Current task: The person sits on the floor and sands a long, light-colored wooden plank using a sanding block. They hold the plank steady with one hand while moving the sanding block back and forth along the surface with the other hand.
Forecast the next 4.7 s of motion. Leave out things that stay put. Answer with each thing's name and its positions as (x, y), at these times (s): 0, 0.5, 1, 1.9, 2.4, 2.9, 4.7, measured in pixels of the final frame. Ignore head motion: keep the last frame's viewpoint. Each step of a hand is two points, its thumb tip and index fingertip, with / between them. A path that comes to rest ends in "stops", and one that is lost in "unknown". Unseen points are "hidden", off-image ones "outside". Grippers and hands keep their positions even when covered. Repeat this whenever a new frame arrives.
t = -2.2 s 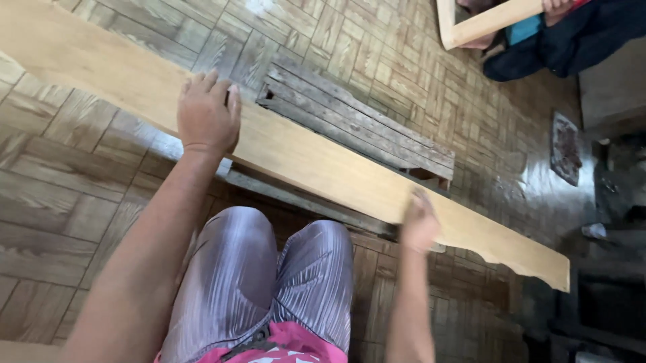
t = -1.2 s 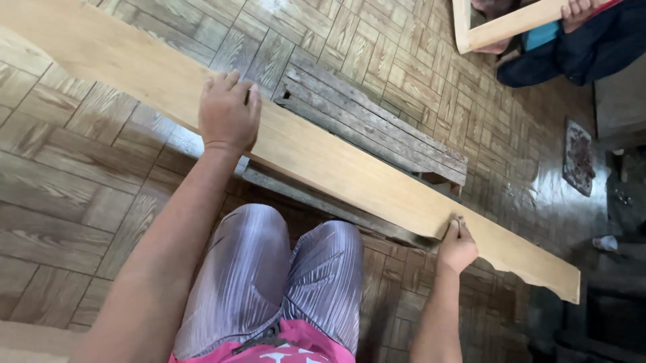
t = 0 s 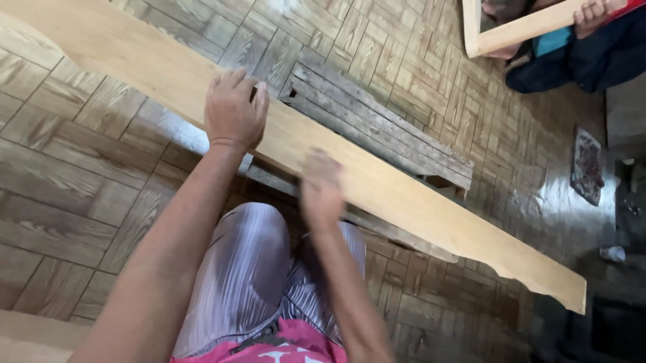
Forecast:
small reddish sanding block: (324, 161) (477, 238) (328, 141) (404, 207) (486, 237) (342, 146) (324, 153)
right hand: (315, 172)/(311, 159) (474, 237)/(468, 235) (302, 146)/(304, 132) (386, 211)/(387, 199) (485, 237)/(483, 234) (322, 156)/(322, 143) (303, 165)/(303, 151)

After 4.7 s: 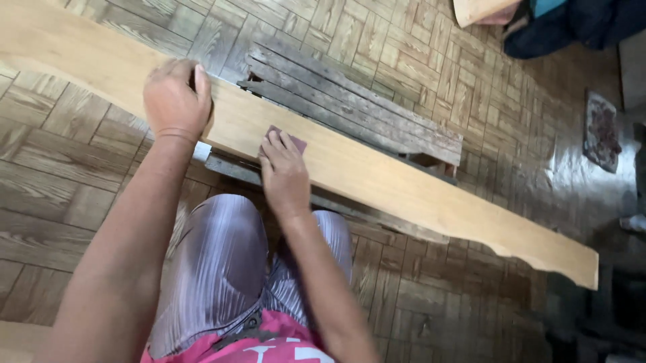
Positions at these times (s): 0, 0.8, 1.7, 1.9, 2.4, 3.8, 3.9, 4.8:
small reddish sanding block: (289, 142) (316, 136) (402, 181) (278, 148) (459, 218) (195, 92) (201, 94) (189, 93)
left hand: (199, 68)/(199, 69) (199, 71)/(194, 81) (197, 71)/(195, 78) (196, 74)/(199, 81) (200, 73)/(203, 76) (205, 103)/(212, 93) (209, 107)/(212, 100) (211, 106)/(220, 96)
right hand: (267, 157)/(266, 142) (315, 150)/(316, 132) (394, 193)/(399, 177) (258, 162)/(256, 143) (452, 215)/(452, 209) (422, 175)/(429, 168) (419, 176)/(428, 169) (414, 175)/(420, 169)

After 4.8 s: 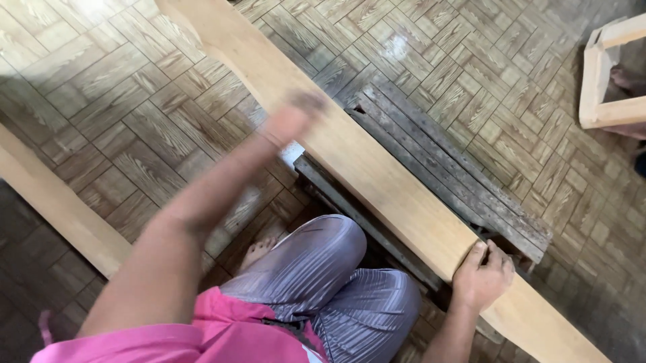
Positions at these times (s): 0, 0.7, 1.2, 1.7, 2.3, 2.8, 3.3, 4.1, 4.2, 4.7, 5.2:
small reddish sanding block: (310, 102) (318, 105) (349, 167) (322, 145) (275, 111) (276, 105) (362, 180) (343, 140) (281, 88) (248, 57) (328, 129)
left hand: (321, 116)/(330, 112) (326, 125)/(329, 125) (353, 189)/(362, 184) (318, 173)/(324, 172) (278, 129)/(293, 130) (288, 125)/(301, 115) (368, 199)/(368, 195) (348, 157)/(350, 153) (294, 104)/(304, 98) (260, 66)/(258, 58) (332, 134)/(337, 135)

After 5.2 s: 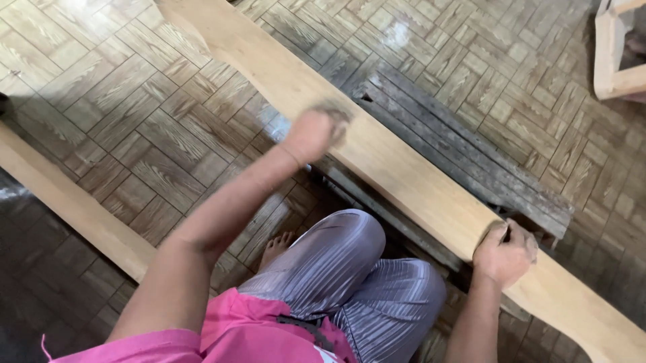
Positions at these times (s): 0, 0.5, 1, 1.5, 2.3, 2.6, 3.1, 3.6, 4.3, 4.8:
small reddish sanding block: (337, 119) (348, 142) (352, 144) (389, 179) hidden hidden hidden hidden hidden hidden
left hand: (342, 124)/(346, 124) (359, 127)/(349, 129) (367, 115)/(347, 118) (402, 157)/(387, 166) (416, 173)/(410, 176) (329, 109)/(318, 118) (456, 225)/(451, 219) (325, 106)/(317, 105) (408, 179)/(407, 186) (336, 138)/(339, 141)

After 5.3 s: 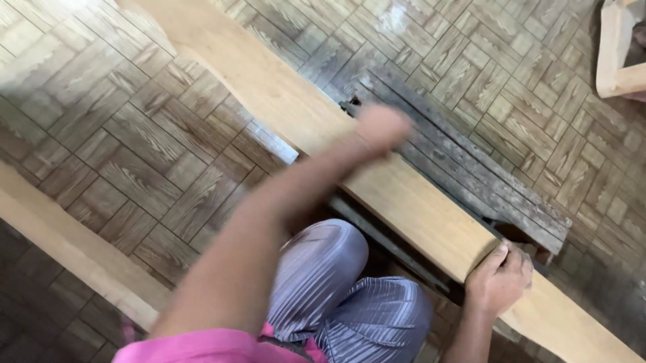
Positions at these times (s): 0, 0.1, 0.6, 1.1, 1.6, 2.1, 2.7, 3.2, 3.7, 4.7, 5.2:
small reddish sanding block: hidden hidden hidden hidden hidden (372, 132) (396, 200) hidden hidden hidden hidden
left hand: (397, 139)/(389, 146) (338, 99)/(338, 97) (428, 187)/(435, 189) (294, 81)/(291, 74) (345, 127)/(353, 124) (374, 90)/(369, 114) (235, 6)/outside (230, 18)/(213, 4) (228, 16)/outside (231, 13)/outside (236, 20)/outside
right hand: (505, 248)/(508, 243) (504, 248)/(506, 241) (505, 247)/(504, 243) (500, 246)/(502, 240) (489, 235)/(507, 231) (371, 136)/(379, 128) (412, 174)/(404, 178) (303, 107)/(319, 132) (385, 163)/(384, 194) (382, 157)/(384, 177) (374, 123)/(379, 129)

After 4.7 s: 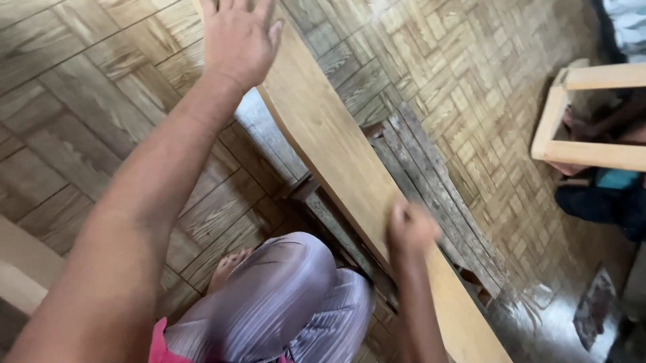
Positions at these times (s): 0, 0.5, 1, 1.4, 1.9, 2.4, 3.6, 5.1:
left hand: (288, 21)/outside (286, 26)/outside (330, 87)/(327, 70) (402, 169)/(407, 158) (344, 139)/(338, 103) (320, 78)/(339, 38) (393, 226)/(411, 200) (356, 126)/(374, 104)
right hand: (401, 209)/(398, 228) (396, 170)/(396, 174) (460, 258)/(455, 266) (420, 147)/(405, 167) (441, 238)/(453, 235) (444, 241)/(448, 237) (429, 247)/(444, 239) (458, 286)/(457, 289)

